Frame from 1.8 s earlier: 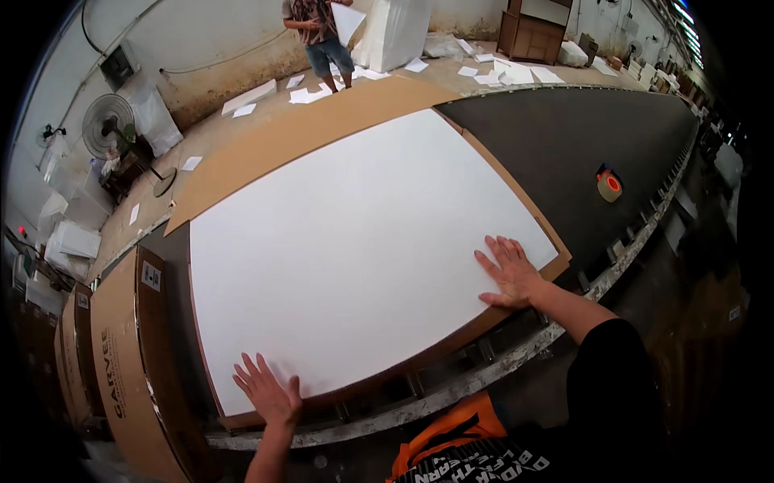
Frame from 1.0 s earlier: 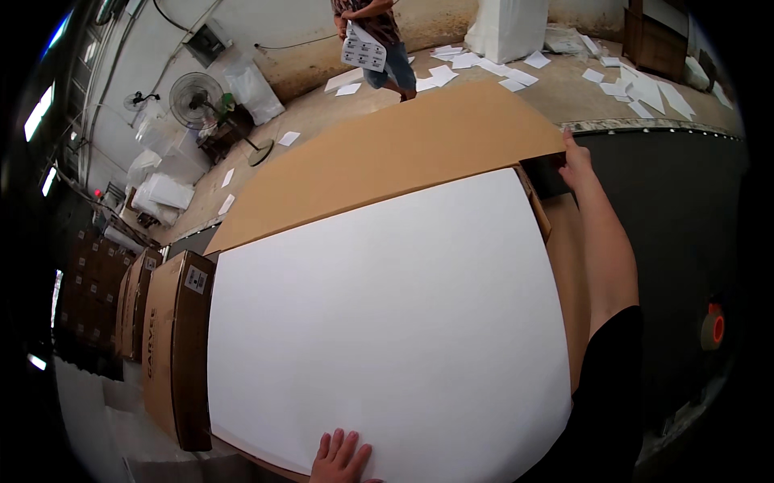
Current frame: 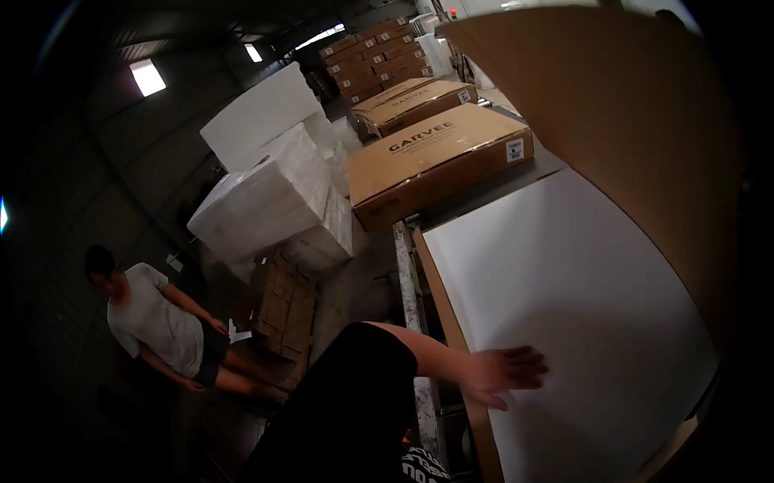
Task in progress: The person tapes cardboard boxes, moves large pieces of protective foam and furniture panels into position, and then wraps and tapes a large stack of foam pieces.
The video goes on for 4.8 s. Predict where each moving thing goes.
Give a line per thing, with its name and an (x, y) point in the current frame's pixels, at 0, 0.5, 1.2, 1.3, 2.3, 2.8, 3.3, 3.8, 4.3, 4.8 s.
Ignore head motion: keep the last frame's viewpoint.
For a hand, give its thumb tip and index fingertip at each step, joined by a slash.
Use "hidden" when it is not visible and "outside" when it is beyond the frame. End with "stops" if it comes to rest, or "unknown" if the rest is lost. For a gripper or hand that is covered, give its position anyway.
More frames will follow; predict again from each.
large GARVEE cardboard box: (580, 297) (542, 285) (581, 343) (580, 346) (591, 327) stops
blue and orange tape dispenser: hidden hidden hidden hidden hidden hidden outside (443, 471) (469, 451) (380, 435)
left hand: (503, 406)/(539, 380) (505, 420)/(527, 408) (462, 383)/(522, 377) (464, 382)/(524, 375) (454, 408)/(500, 420) (457, 411)/(504, 425) (484, 421)/(533, 419) (484, 423)/(531, 416) (480, 423)/(536, 409) (470, 437)/(545, 413)

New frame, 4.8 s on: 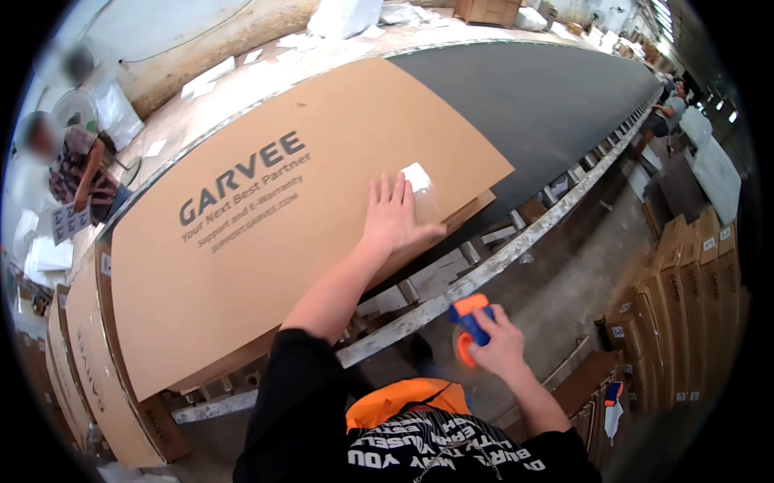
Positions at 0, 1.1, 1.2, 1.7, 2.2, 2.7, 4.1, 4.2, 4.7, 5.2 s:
blue and orange tape dispenser: (472, 332) (320, 363) (269, 393) (207, 410) (258, 387) (233, 447) (258, 347) (292, 322) (490, 206) (508, 226)
left hand: (440, 240)/(402, 184) (233, 369)/(203, 325) (200, 379)/(174, 348) (202, 373)/(180, 349) (238, 356)/(203, 320) (224, 360)/(203, 339) (192, 364)/(181, 354) (196, 365)/(191, 350) (385, 272)/(340, 244) (380, 294)/(336, 258)
right hand: (477, 339)/(481, 310) (355, 348)/(357, 331) (319, 370)/(318, 345) (216, 386)/(225, 367) (280, 400)/(272, 384) (294, 426)/(240, 412) (296, 357)/(281, 343) (288, 366)/(279, 355) (495, 228)/(486, 219) (507, 253)/(497, 244)

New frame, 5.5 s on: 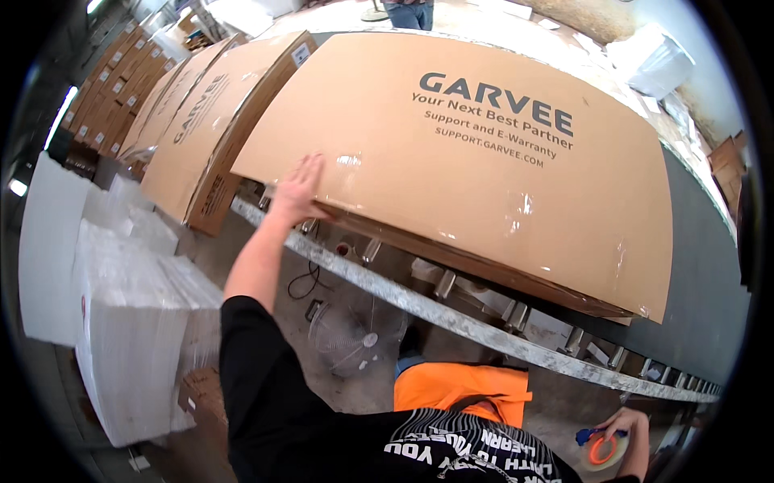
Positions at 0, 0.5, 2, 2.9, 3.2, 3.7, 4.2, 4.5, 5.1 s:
large GARVEE cardboard box: (472, 157) (472, 157) (488, 206) (453, 230) (436, 211) (459, 221) (451, 172) (446, 162) (446, 162)
blue and orange tape dispenser: (601, 447) (661, 282) (444, 279) (444, 279) (444, 279) (444, 279) (444, 279) (458, 198) (625, 307)
left hand: (331, 217)/(320, 157) (451, 246)/(454, 185) (443, 250)/(401, 217) (374, 388)/(385, 358) (375, 378)/(374, 351) (379, 389)/(369, 354) (514, 314)/(541, 260) (534, 315)/(554, 267) (538, 308)/(559, 243)
right hand: (604, 440)/(599, 431) (658, 295)/(667, 256) (643, 202)/(647, 212) (565, 384)/(587, 363) (565, 408)/(572, 390) (546, 363)/(538, 343) (606, 259)/(617, 250) (479, 195)/(499, 191) (610, 291)/(610, 279)

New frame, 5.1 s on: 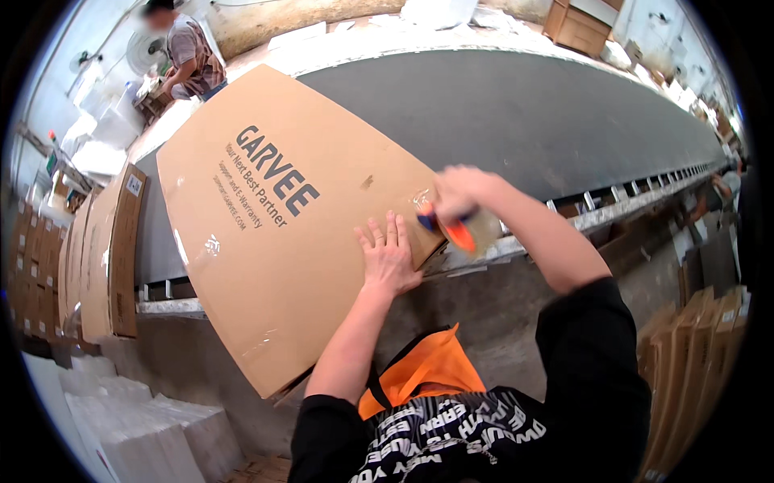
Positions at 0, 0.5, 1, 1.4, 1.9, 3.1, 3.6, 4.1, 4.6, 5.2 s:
blue and orange tape dispenser: (460, 228) (483, 262) (354, 338) (368, 398) (436, 343) (400, 307) (278, 402) (215, 364) (270, 401) (293, 413)
left hand: (417, 272)/(397, 216) (420, 267)/(422, 198) (303, 373)/(275, 333) (313, 368)/(276, 326) (317, 366)/(282, 319) (443, 235)/(434, 233) (337, 339)/(337, 329) (258, 387)/(280, 381) (257, 398)/(282, 366) (256, 387)/(267, 380)
right hand: (452, 223)/(454, 214) (452, 283)/(451, 272) (362, 340)/(352, 314) (355, 391)/(360, 371) (449, 346)/(436, 311) (416, 305)/(419, 276) (282, 409)/(300, 380) (215, 376)/(222, 357) (276, 410)/(282, 382) (291, 430)/(294, 415)

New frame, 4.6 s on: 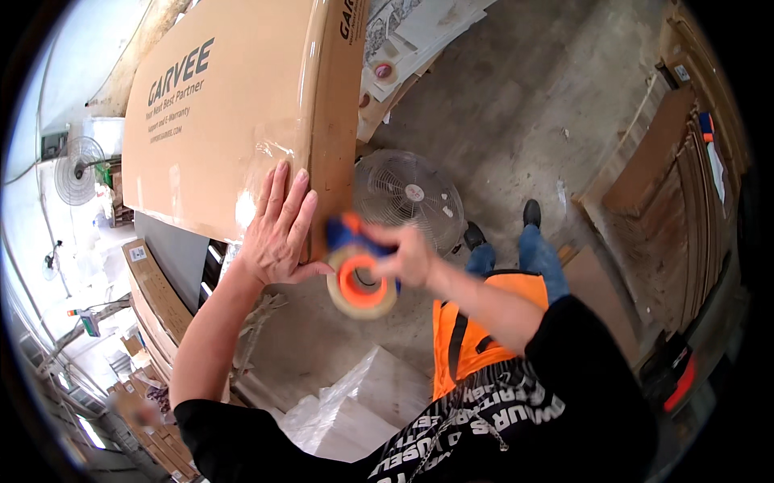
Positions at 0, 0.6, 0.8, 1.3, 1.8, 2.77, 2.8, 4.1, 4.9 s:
large GARVEE cardboard box: (230, 115) (230, 115) (230, 115) (230, 115) (230, 115) (250, 167) (246, 163) (268, 68) (257, 66)
blue and orange tape dispenser: (360, 270) (408, 268) (516, 141) outside outside outside outside outside outside
left hand: (333, 272)/(314, 186) (328, 265)/(335, 244) (343, 175)/(322, 167) outside outside (266, 311)/(294, 316) (265, 310)/(296, 311) (205, 281)/(218, 274) (463, 120)/(446, 135)
right hand: (374, 274)/(355, 232) (421, 297)/(412, 275) (522, 180)/(505, 142) outside outside/(394, 9) outside outside outside outside

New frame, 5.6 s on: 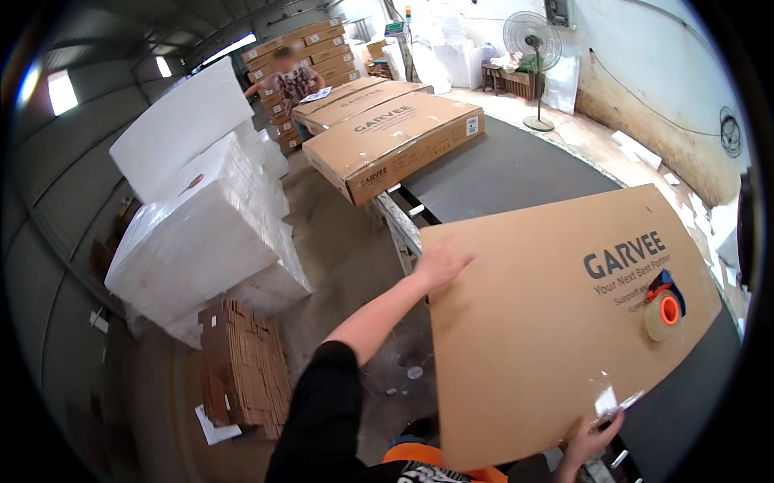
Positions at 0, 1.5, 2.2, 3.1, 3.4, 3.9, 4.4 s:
large GARVEE cardboard box: (568, 308) (609, 379) (597, 355) (613, 347) (609, 334) (615, 301) (615, 301)
blue and orange tape dispenser: (664, 308) (664, 308) (664, 308) (664, 308) (664, 308) (664, 308) (671, 330)
left hand: (471, 255)/(457, 231) (462, 388)/(441, 392) (456, 287)/(448, 294) (528, 420)/(568, 387) (529, 419)/(570, 389) (559, 449)/(608, 424) (555, 443)/(608, 424)
right hand: (596, 416)/(622, 410) (649, 472)/(638, 479) outside (613, 473)/(629, 465) outside (693, 352)/(707, 336) (677, 334)/(685, 311)

